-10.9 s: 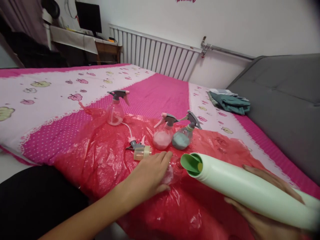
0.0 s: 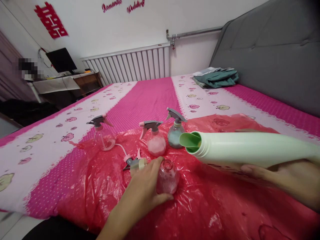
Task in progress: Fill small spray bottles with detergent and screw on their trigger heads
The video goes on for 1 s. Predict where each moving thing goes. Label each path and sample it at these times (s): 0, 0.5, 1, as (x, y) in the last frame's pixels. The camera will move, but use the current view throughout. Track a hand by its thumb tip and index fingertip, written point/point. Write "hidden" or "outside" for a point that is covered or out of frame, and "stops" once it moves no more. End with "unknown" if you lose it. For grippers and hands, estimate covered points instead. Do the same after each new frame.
large pale green detergent bottle: (253, 151) (265, 152) (249, 157)
right hand: (238, 161)/(235, 142) (254, 149)/(253, 141) (228, 174)/(239, 138)

